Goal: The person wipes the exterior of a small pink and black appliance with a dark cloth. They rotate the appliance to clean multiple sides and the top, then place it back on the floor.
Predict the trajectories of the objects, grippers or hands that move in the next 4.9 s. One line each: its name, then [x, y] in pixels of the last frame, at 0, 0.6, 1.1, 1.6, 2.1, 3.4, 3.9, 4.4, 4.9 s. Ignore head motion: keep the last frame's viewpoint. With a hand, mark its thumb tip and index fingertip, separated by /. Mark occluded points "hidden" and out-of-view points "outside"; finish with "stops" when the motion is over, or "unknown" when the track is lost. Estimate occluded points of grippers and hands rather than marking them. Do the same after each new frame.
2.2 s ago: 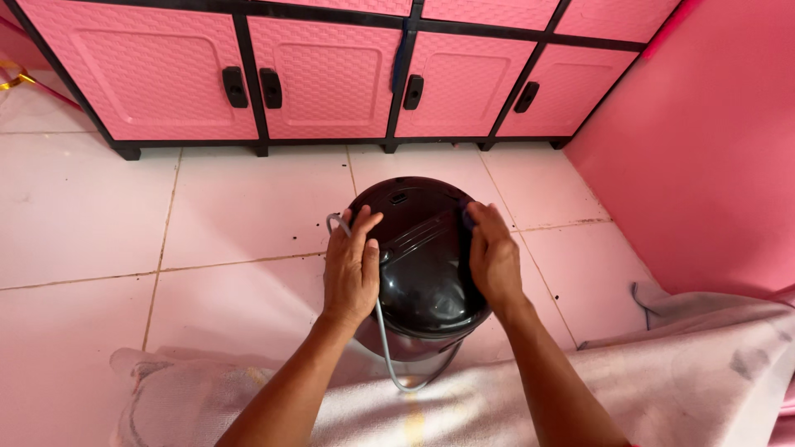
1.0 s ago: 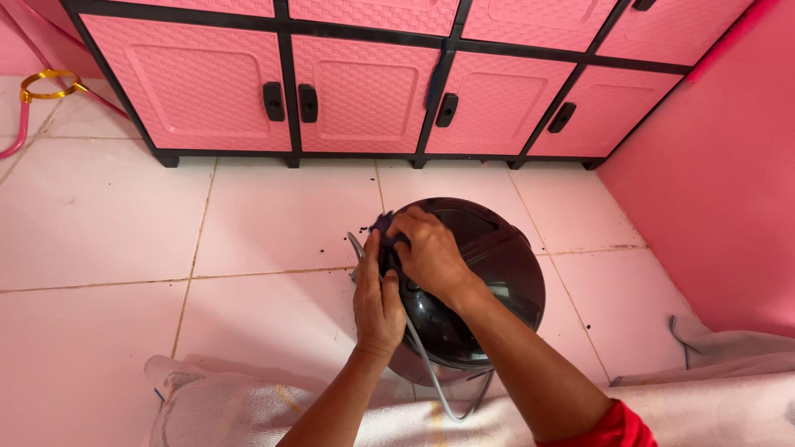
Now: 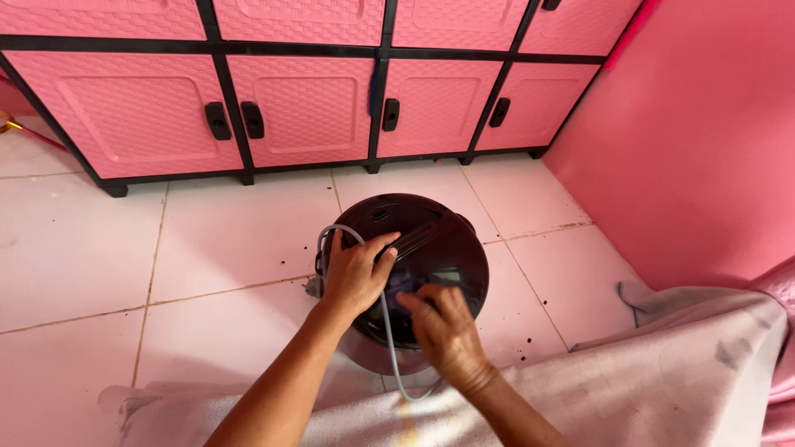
dark blue wiping cloth: [405, 289] [452, 223] [424, 205] [376, 198] [346, 211] [402, 260] [401, 269] [409, 256] [424, 226]
left hand: [394, 250]/[397, 235] [392, 254]/[395, 241] [392, 255]/[395, 240] [392, 256]/[391, 244] [390, 256]/[389, 245] [352, 256]/[359, 231] [368, 256]/[369, 261] [365, 257]/[369, 262] [361, 259]/[366, 264]
right hand: [417, 309]/[404, 292] [461, 230]/[457, 215] [431, 203]/[428, 195] [384, 203]/[381, 197] [366, 208]/[360, 202] [411, 285]/[401, 275] [418, 300]/[403, 284] [427, 281]/[414, 267] [438, 246]/[428, 230]

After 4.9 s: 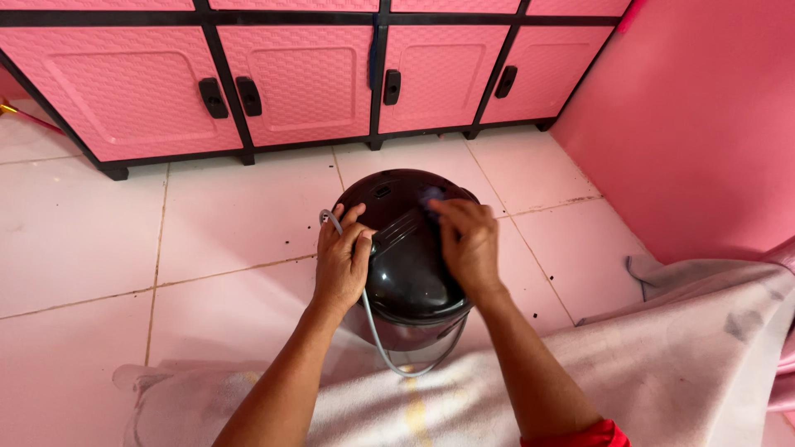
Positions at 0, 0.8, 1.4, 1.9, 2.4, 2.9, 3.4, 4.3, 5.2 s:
pink and black rice cooker: [407, 257] [413, 253] [412, 256] [414, 255] [419, 253] [419, 253] [387, 266] [385, 276] [398, 285]
dark blue wiping cloth: [431, 199] [420, 226] [380, 242] [414, 263] [464, 264] [509, 242] [489, 258] [500, 252] [479, 233]
left hand: [367, 234]/[372, 240] [368, 233]/[374, 238] [365, 236]/[369, 238] [398, 232]/[390, 221] [450, 227]/[412, 211] [423, 215]/[404, 233] [331, 242]/[325, 248] [317, 251]/[315, 270] [345, 259]/[336, 249]
right hand: [446, 220]/[436, 203] [432, 253]/[431, 232] [397, 265]/[390, 247] [425, 290]/[417, 272] [469, 284]/[467, 269] [511, 267]/[516, 252] [483, 274]/[488, 262] [487, 264]/[491, 257] [490, 250]/[489, 234]

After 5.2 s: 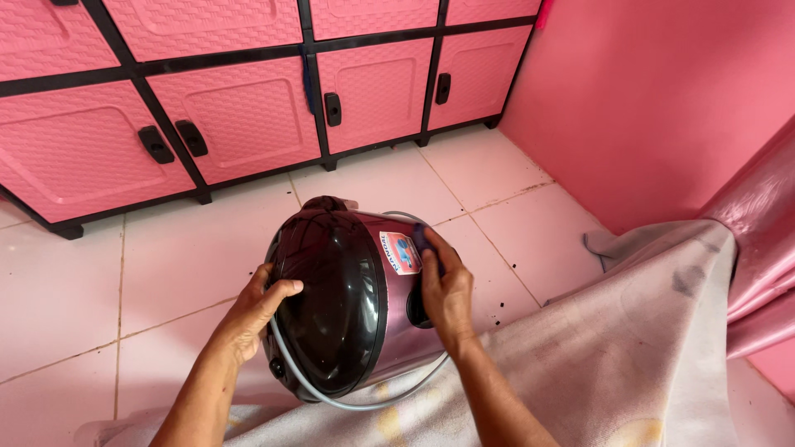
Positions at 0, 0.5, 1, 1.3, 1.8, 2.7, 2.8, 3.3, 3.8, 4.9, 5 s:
pink and black rice cooker: [355, 298] [364, 306] [366, 306] [370, 305] [352, 293] [359, 297] [358, 295] [360, 294] [365, 283] [357, 301] [358, 292]
dark blue wiping cloth: [421, 236] [375, 227] [375, 234] [439, 231] [444, 244] [384, 230] [413, 218] [410, 215] [427, 221] [418, 235] [445, 245]
left hand: [296, 281]/[291, 273] [301, 274]/[300, 285] [313, 282]/[307, 286] [298, 237]/[294, 270] [308, 248]/[292, 294] [335, 275]/[307, 301] [335, 274]/[307, 300] [352, 271]/[318, 285] [383, 293]/[342, 284] [380, 311]/[336, 304] [384, 290]/[340, 290]
right hand: [433, 250]/[431, 236] [401, 239]/[395, 221] [395, 245]/[388, 228] [445, 233]/[445, 223] [452, 252]/[449, 242] [400, 239]/[394, 225] [420, 224]/[414, 211] [418, 213]/[414, 207] [432, 222]/[426, 215] [435, 253]/[428, 233] [449, 252]/[445, 234]

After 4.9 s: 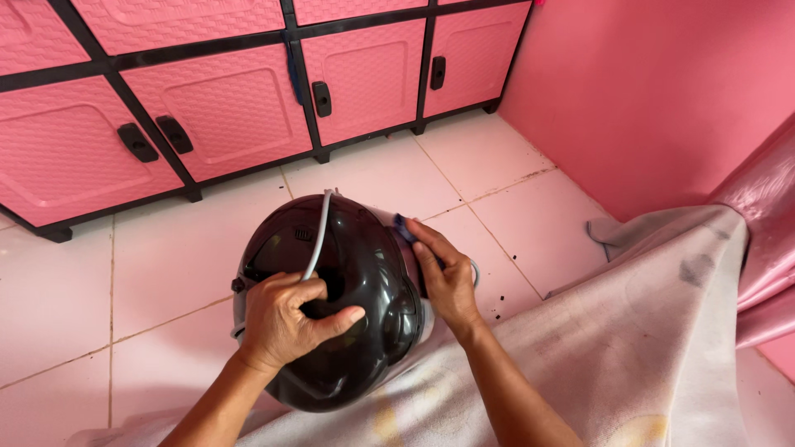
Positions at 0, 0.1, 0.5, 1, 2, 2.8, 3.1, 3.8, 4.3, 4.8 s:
pink and black rice cooker: [338, 300] [339, 291] [326, 271] [326, 259] [336, 254] [333, 259] [330, 263] [353, 250] [355, 251] [358, 244]
dark blue wiping cloth: [404, 228] [434, 238] [430, 267] [417, 228] [419, 210] [415, 217] [407, 292] [435, 277] [434, 271] [407, 280]
left hand: [362, 311]/[316, 304] [365, 288]/[321, 289] [368, 231]/[332, 247] [367, 213]/[339, 210] [379, 195]/[350, 194] [342, 228]/[318, 213] [340, 232]/[309, 216] [375, 227]/[336, 212] [364, 271]/[335, 201] [399, 244]/[358, 200]
right hand: [422, 246]/[415, 226] [437, 245]/[433, 226] [429, 272]/[432, 254] [390, 254]/[416, 229] [406, 223]/[417, 214] [417, 238]/[419, 222] [412, 291]/[416, 274] [428, 297]/[436, 280] [433, 288]/[442, 266] [413, 299]/[418, 285]

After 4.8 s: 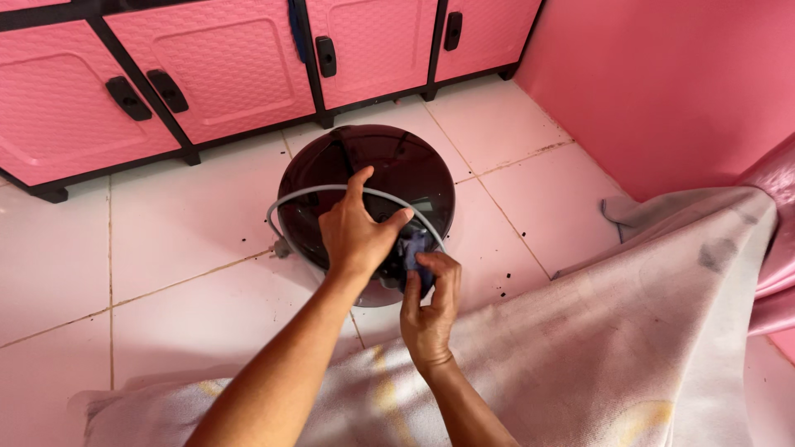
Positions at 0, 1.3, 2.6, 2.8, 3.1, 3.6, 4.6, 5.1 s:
pink and black rice cooker: [365, 215] [368, 222] [367, 216] [367, 210] [353, 209] [341, 210] [350, 216] [352, 214]
dark blue wiping cloth: [416, 255] [438, 221] [439, 277] [450, 248] [423, 266] [391, 276] [401, 292] [398, 302]
left hand: [409, 217]/[366, 167] [363, 210]/[372, 165] [360, 198]/[369, 156] [361, 197]/[367, 156] [366, 205]/[348, 151] [351, 223]/[331, 157] [340, 219]/[335, 177] [339, 215]/[336, 177]
right hand: [422, 275]/[428, 261] [450, 236]/[446, 206] [438, 274]/[432, 270] [441, 269]/[444, 250] [429, 270]/[429, 252] [399, 286]/[405, 270] [404, 287]/[412, 285] [401, 303]/[408, 299]

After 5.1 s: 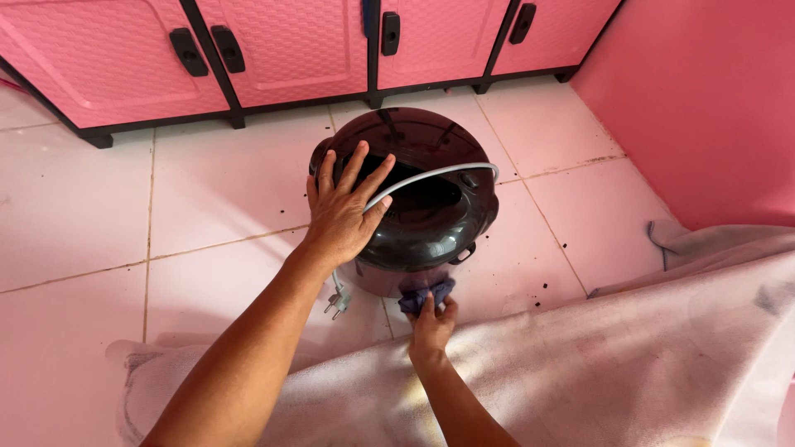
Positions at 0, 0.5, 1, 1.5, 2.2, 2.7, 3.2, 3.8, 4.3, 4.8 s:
pink and black rice cooker: [404, 202] [401, 200] [399, 202] [394, 206] [396, 214] [419, 234] [394, 232] [361, 228] [343, 239] [322, 238]
dark blue wiping cloth: [425, 296] [359, 293] [415, 239] [444, 227] [496, 251] [547, 256] [489, 205] [478, 225] [455, 236] [427, 201]
left hand: [390, 201]/[393, 162] [390, 202]/[392, 162] [386, 198]/[391, 158] [404, 184]/[425, 129] [405, 187]/[425, 134] [388, 168]/[395, 125] [330, 179]/[339, 142] [297, 175]/[293, 160] [278, 196]/[282, 209] [257, 197]/[270, 199]
right hand: [429, 297]/[435, 294] [379, 294]/[361, 284] [432, 260]/[428, 236] [462, 244]/[458, 216] [509, 250]/[503, 231] [566, 259]/[565, 237] [481, 230]/[481, 199] [469, 261]/[470, 240] [429, 251]/[438, 228] [427, 214]/[424, 198]

